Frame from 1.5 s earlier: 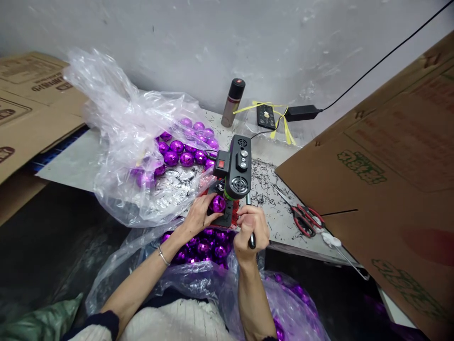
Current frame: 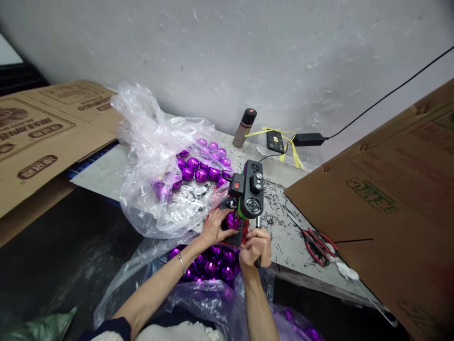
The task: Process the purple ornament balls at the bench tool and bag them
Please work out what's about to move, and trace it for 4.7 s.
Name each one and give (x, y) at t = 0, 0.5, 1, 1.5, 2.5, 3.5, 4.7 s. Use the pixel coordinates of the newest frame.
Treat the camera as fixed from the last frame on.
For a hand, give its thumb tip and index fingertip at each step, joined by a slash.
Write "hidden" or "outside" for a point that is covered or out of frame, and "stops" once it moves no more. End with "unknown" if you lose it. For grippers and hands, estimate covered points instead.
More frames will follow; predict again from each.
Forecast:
purple ornament ball: (233, 221) (225, 248) hidden hidden hidden hidden hidden
purple ornament ball: (201, 175) (201, 175) (204, 175) (223, 214) (232, 221) (232, 223) hidden
purple ornament ball: (187, 173) (187, 173) (187, 173) (187, 173) (187, 173) (187, 173) (211, 208)
left hand: (238, 231)/(234, 212) (210, 189)/(208, 181) (212, 175)/(208, 174) (226, 218)/(221, 207) (234, 228)/(232, 211) (232, 233)/(231, 215) (211, 208)/(211, 202)
right hand: (259, 241)/(246, 247) (262, 237)/(247, 245) (260, 237)/(247, 246) (270, 227)/(257, 240) (256, 243)/(243, 243) (265, 233)/(252, 242) (267, 228)/(255, 240)

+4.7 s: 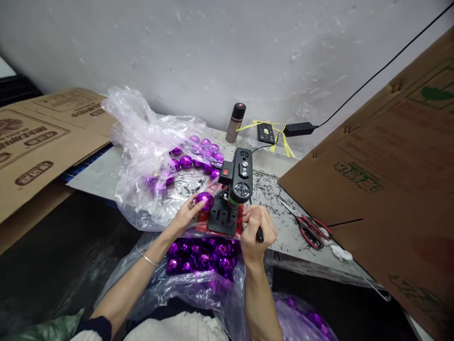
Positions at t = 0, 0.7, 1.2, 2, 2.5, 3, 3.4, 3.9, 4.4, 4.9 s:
purple ornament ball: (204, 201) (226, 210) (227, 211) (226, 213) hidden hidden hidden hidden hidden hidden
purple ornament ball: (215, 174) (215, 174) (215, 174) (215, 174) (215, 174) (201, 173) (214, 209) (223, 210) (228, 212) (227, 211)
left hand: (205, 201)/(205, 196) (229, 219)/(226, 203) (230, 220)/(226, 204) (231, 220)/(228, 203) (207, 179)/(208, 174) (207, 173)/(204, 167) (216, 210)/(214, 202) (226, 216)/(225, 202) (230, 217)/(227, 203) (230, 220)/(226, 204)
right hand: (254, 211)/(243, 224) (252, 215)/(241, 224) (247, 227)/(235, 229) (250, 224)/(238, 233) (249, 222)/(237, 233) (248, 223)/(237, 232) (256, 209)/(244, 224) (254, 215)/(242, 226) (253, 216)/(241, 226) (246, 227)/(235, 231)

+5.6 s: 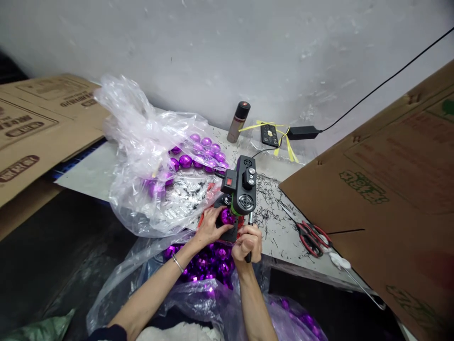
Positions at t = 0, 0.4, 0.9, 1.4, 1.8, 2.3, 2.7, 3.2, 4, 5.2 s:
purple ornament ball: (185, 161) (185, 161) (183, 160) (188, 172) (219, 212) (229, 216) (227, 218) (227, 219) (227, 218) hidden
purple ornament ball: (209, 168) (209, 168) (209, 168) (209, 168) (209, 168) (209, 168) (209, 168) (209, 168) (209, 168) (201, 178)
left hand: (231, 225)/(227, 209) (231, 230)/(228, 212) (187, 167)/(189, 157) (194, 173)/(189, 164) (223, 220)/(217, 203) (229, 224)/(228, 207) stops
right hand: (250, 241)/(237, 243) (261, 226)/(248, 238) (256, 232)/(242, 243) (256, 230)/(243, 241) (258, 229)/(245, 238) (257, 230)/(245, 239) (251, 237)/(238, 240) (252, 238)/(238, 242) (252, 240)/(237, 241) (254, 233)/(241, 243)

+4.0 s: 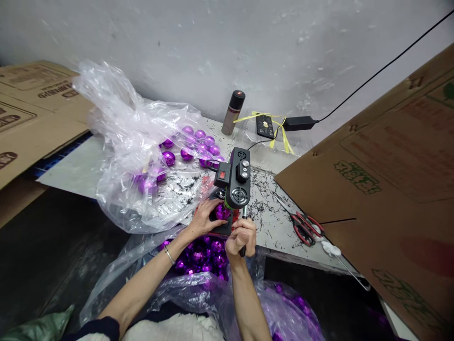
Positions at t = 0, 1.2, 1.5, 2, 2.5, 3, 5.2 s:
purple ornament ball: (205, 162) (195, 171) (192, 174) (215, 208) (219, 212) (222, 210) hidden
purple ornament ball: (187, 154) (187, 154) (187, 154) (187, 154) (187, 154) (187, 154) (189, 167)
right hand: (245, 234)/(231, 234) (248, 227)/(234, 236) (251, 221)/(238, 233) (255, 218)/(242, 231) (253, 221)/(240, 232) (251, 224)/(238, 232) (251, 223)/(238, 235)

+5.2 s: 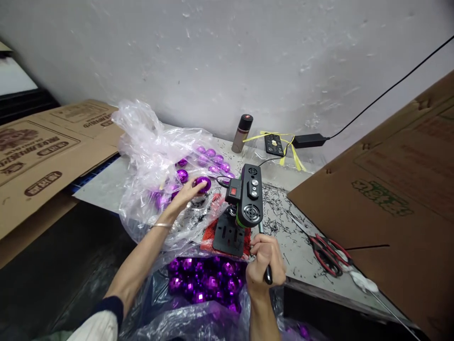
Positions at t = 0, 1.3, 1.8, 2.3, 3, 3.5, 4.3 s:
purple ornament ball: (202, 185) (235, 230) (234, 230) (234, 231) (220, 268) hidden hidden
purple ornament ball: (214, 170) (214, 170) (214, 170) (214, 170) (214, 170) (212, 173) (209, 196)
left hand: (208, 182)/(206, 179) (235, 239)/(232, 220) (235, 238)/(232, 219) (236, 238)/(233, 219) (209, 220)/(212, 210) (216, 175)/(212, 171) (216, 194)/(207, 196)
right hand: (264, 245)/(250, 257) (260, 249)/(247, 255) (257, 256)/(242, 256) (257, 254)/(243, 258) (262, 247)/(248, 257) (260, 248)/(246, 259) (259, 248)/(245, 259)

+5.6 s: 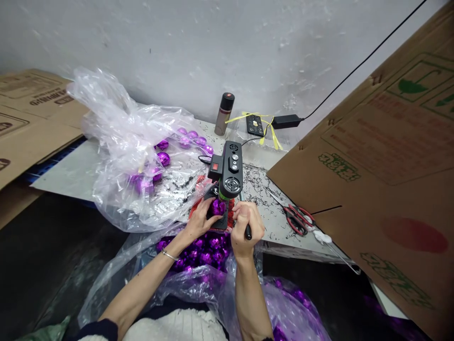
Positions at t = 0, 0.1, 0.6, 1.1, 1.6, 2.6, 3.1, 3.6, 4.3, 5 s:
purple ornament ball: (156, 175) (156, 175) (156, 175) (156, 175) (156, 175) (156, 175) (150, 175) (163, 175) (189, 186) (215, 205)
left hand: (219, 215)/(216, 199) (218, 216)/(215, 200) (221, 213)/(217, 196) (220, 214)/(217, 197) (220, 214)/(217, 198) (219, 222)/(216, 204) (156, 173)/(163, 166) (166, 175)/(168, 167) (185, 181)/(193, 184) (220, 214)/(217, 197)
right hand: (243, 209)/(232, 218) (242, 210)/(231, 218) (243, 211)/(232, 222) (240, 215)/(228, 222) (237, 221)/(226, 225) (245, 209)/(234, 222) (240, 214)/(229, 225) (239, 216)/(228, 225) (242, 211)/(231, 223) (244, 209)/(233, 220)

